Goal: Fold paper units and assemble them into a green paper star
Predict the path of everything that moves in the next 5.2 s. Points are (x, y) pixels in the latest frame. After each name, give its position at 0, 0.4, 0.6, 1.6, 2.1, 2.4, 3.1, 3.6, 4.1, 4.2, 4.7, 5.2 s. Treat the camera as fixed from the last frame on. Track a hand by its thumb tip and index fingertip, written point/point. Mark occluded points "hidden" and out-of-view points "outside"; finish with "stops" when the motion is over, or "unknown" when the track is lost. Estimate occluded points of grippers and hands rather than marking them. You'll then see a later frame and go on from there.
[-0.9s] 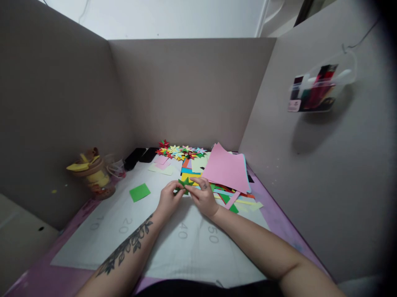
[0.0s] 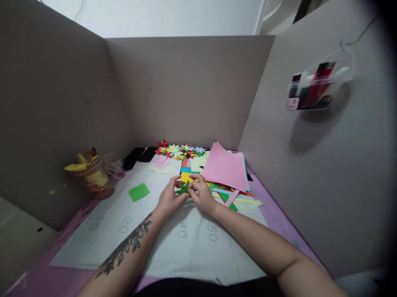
left hand: (186, 194)/(182, 179) (187, 194)/(183, 182) (186, 191)/(181, 182) (184, 187)/(178, 183) (185, 190)/(178, 184) (184, 189)/(178, 184) (186, 190)/(180, 183) (182, 186)/(176, 178) (186, 189)/(180, 178) stops
right hand: (191, 189)/(189, 191) (191, 186)/(196, 181) (191, 186)/(197, 180) (191, 186)/(194, 181) (193, 186)/(197, 179) (189, 189)/(193, 180) (189, 190)/(191, 180) (194, 192)/(185, 186) (190, 189)/(191, 181) stops

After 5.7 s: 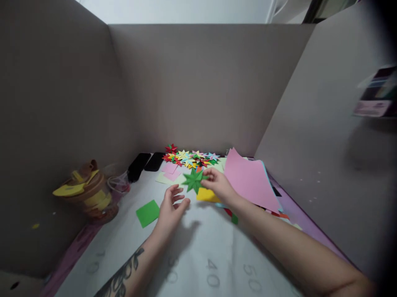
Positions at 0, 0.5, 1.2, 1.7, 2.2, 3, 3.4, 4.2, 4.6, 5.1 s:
green paper star: (194, 180) (187, 152) stops
small green paper square: (148, 213) (148, 213) (152, 215) (176, 203) (189, 213) (196, 214) stops
left hand: (188, 199)/(179, 187) (165, 196)/(162, 197) (148, 210)/(147, 198) (176, 211)/(175, 204) (188, 211)/(183, 206) (196, 218)/(193, 214) (195, 220)/(191, 223) stops
right hand: (203, 181)/(205, 176) (193, 150)/(192, 148) (192, 194)/(191, 196) (193, 220)/(193, 204) (207, 217)/(199, 207) (206, 214)/(209, 216) (205, 215)/(209, 218) (205, 215)/(210, 215) (205, 216)/(210, 217) (205, 216)/(209, 210)

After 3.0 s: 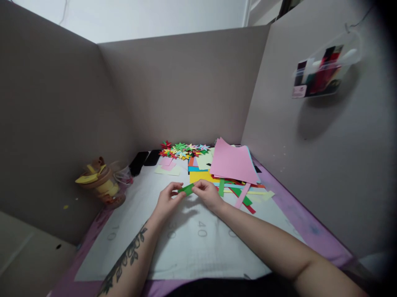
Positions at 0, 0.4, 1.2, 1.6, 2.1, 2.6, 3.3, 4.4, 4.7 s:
small green paper square: (187, 191) (187, 192) (188, 192) (188, 193) (188, 193) (189, 191) (189, 187) (186, 202) (172, 189)
left hand: (184, 191)/(183, 189) (184, 193)/(182, 196) (185, 193)/(181, 198) (184, 193)/(181, 197) (185, 193)/(181, 198) (185, 194)/(180, 198) (186, 193)/(177, 193) (187, 191)/(186, 193) (172, 182)/(172, 186)
right hand: (193, 188)/(196, 190) (192, 189)/(196, 191) (193, 189)/(197, 189) (192, 190)/(197, 190) (192, 190)/(196, 186) (193, 188)/(195, 182) (188, 192)/(191, 179) (187, 195)/(189, 200) (190, 194)/(190, 198)

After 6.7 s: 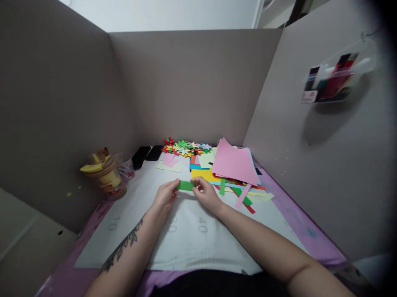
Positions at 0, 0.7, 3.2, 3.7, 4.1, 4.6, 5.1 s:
small green paper square: (185, 186) (189, 189) (189, 195) stops
right hand: (195, 189)/(191, 181) (195, 186)/(195, 187) (196, 195)/(196, 197) (194, 192)/(195, 195) (194, 192)/(194, 195) (192, 197)/(194, 193) (199, 199)/(192, 202)

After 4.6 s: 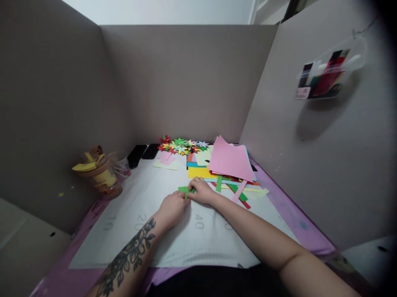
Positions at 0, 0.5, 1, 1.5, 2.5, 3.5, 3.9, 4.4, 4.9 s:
small green paper square: (185, 191) (186, 190) (187, 191) (188, 191) (185, 190) (194, 193) (189, 186) (186, 186) (187, 195)
left hand: (185, 204)/(188, 206) (179, 200)/(188, 200) (183, 196)/(185, 198) (184, 191)/(183, 194) (179, 192)/(181, 189) (182, 183)/(184, 185) (186, 187)/(186, 185) (184, 191)/(187, 188) (182, 204)/(190, 205)
right hand: (188, 194)/(191, 190) (195, 196)/(189, 199) (195, 199)/(188, 203) (194, 202)/(189, 206) (191, 200)/(181, 198) (197, 189)/(195, 188) (191, 192)/(189, 185) (190, 192)/(186, 192) (193, 196)/(190, 196)

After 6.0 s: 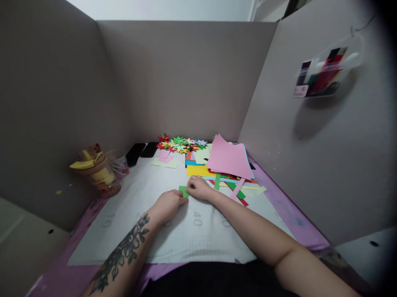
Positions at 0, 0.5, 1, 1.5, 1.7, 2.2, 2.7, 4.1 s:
left hand: (184, 203)/(185, 207) (184, 205)/(184, 207) (184, 205)/(187, 204) (173, 195)/(184, 184) (175, 192)/(179, 177) (175, 186)/(173, 172) (182, 194)/(186, 193) (185, 190)/(186, 192)
right hand: (188, 190)/(189, 190) (187, 190)/(189, 190) (197, 184)/(192, 183) (194, 195)/(186, 196) (194, 195)/(186, 197) (194, 195)/(185, 196) (192, 195)/(185, 197) (197, 199)/(186, 200)

